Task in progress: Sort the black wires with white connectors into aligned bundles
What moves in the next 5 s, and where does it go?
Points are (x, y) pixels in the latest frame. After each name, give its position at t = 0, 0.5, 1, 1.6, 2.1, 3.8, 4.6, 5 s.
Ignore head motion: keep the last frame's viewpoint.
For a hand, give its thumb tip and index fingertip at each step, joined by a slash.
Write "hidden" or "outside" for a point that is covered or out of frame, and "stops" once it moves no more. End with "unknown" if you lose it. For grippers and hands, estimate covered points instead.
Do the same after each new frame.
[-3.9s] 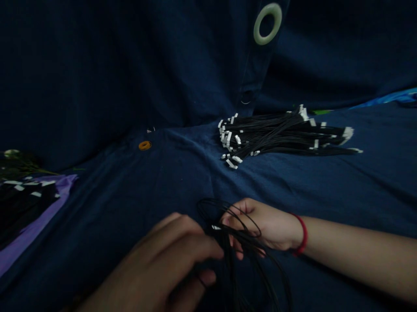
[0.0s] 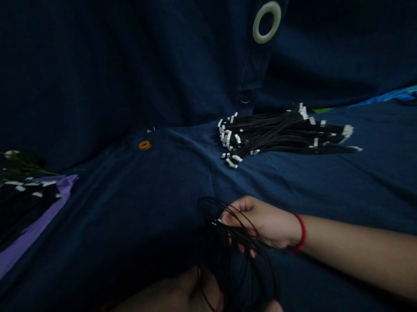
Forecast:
black wire bundle with white connectors: (242, 244) (239, 241) (239, 242) (244, 232) (246, 235) (370, 159) (288, 128) (280, 125)

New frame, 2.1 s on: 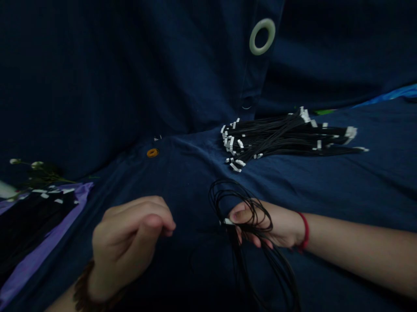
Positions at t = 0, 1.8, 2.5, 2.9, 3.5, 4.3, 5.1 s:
black wire bundle with white connectors: (251, 236) (346, 162) (288, 133) (281, 129) hidden hidden hidden
thin black wire harness with white connector: hidden hidden outside (10, 285) (78, 195) (206, 211) outside
left hand: (161, 216)/(172, 231) (265, 198)/(259, 231) (161, 269)/(163, 222) unknown

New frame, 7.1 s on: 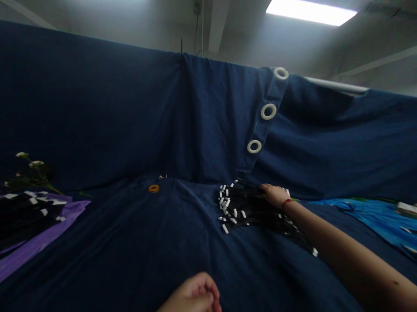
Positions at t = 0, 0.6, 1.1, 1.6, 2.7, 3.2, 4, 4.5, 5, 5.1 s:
black wire bundle with white connectors: (261, 191) (258, 168) (205, 235) (219, 234) (223, 256) (233, 247) (217, 270) (207, 277) (207, 285) (208, 286)
left hand: (218, 293)/(217, 296) (218, 294)/(217, 297) (172, 234)/(178, 230) (186, 246)/(184, 237) (189, 246)/(190, 248) (184, 244)/(184, 237) (192, 248)/(196, 242) (194, 247)/(193, 255) (196, 254)/(192, 268) (192, 255)/(189, 270)
right hand: (259, 194)/(260, 190) (265, 168)/(265, 171) (225, 226)/(219, 222) (242, 228)/(240, 228) (251, 272)/(240, 250) (279, 259)/(268, 246) (208, 239)/(200, 233) (201, 235)/(197, 246) (197, 244)/(202, 260) (197, 242)/(202, 261)

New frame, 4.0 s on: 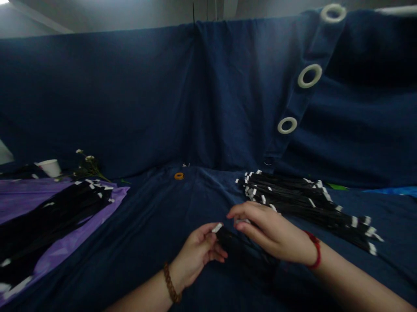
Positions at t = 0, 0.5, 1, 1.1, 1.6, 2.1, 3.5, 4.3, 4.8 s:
black wire bundle with white connectors: (248, 256) (238, 261) (237, 269) (239, 269) (237, 262) (235, 269) (235, 259) (246, 216) (320, 176)
left hand: (220, 233)/(223, 227) (222, 231)/(221, 238) (224, 238)/(221, 250) (220, 238)/(218, 252) (218, 250)/(225, 253) (216, 242)/(218, 247) (224, 290)/(224, 281) (204, 220)/(205, 220) (137, 228)/(130, 218)
right hand: (238, 227)/(228, 220) (228, 221)/(224, 231) (225, 229)/(231, 244) (224, 227)/(231, 245) (223, 233)/(234, 251) (220, 242)/(232, 257) (225, 219)/(233, 236) (272, 182)/(273, 186) (342, 165)/(353, 173)

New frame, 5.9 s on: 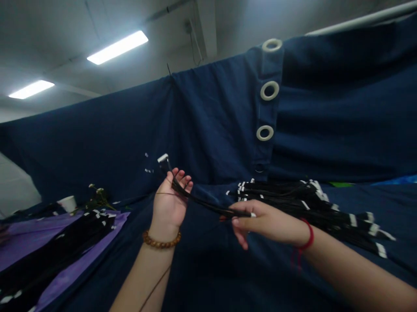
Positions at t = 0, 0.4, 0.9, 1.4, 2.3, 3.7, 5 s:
black wire harness with wide white connector: (199, 201) (248, 208) (228, 198) (275, 169) (262, 177) (243, 169) (222, 170)
left hand: (171, 172)/(176, 172) (175, 177)/(175, 166) (220, 193)/(223, 198) (220, 230)/(223, 219) (204, 204)/(201, 208) (201, 179)/(207, 184) (193, 171)/(198, 170)
right hand: (230, 222)/(222, 224) (244, 195)/(259, 201) (231, 168)/(236, 173) (329, 122)/(321, 125) (328, 123)/(319, 133) (260, 134)/(257, 141) (240, 163)/(232, 153)

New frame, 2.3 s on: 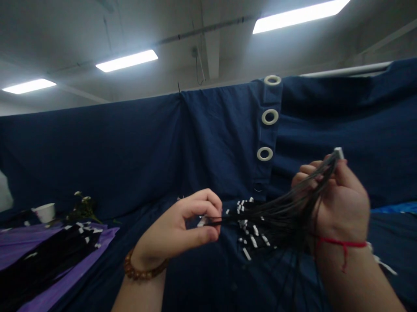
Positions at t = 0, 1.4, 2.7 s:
black wire harness with wide white connector: (280, 206) (258, 194) (235, 193)
left hand: (224, 232)/(218, 236) (212, 200)/(217, 206) (205, 191)/(209, 190)
right hand: (336, 157)/(330, 167) (276, 162)/(271, 168) (252, 186)/(246, 177)

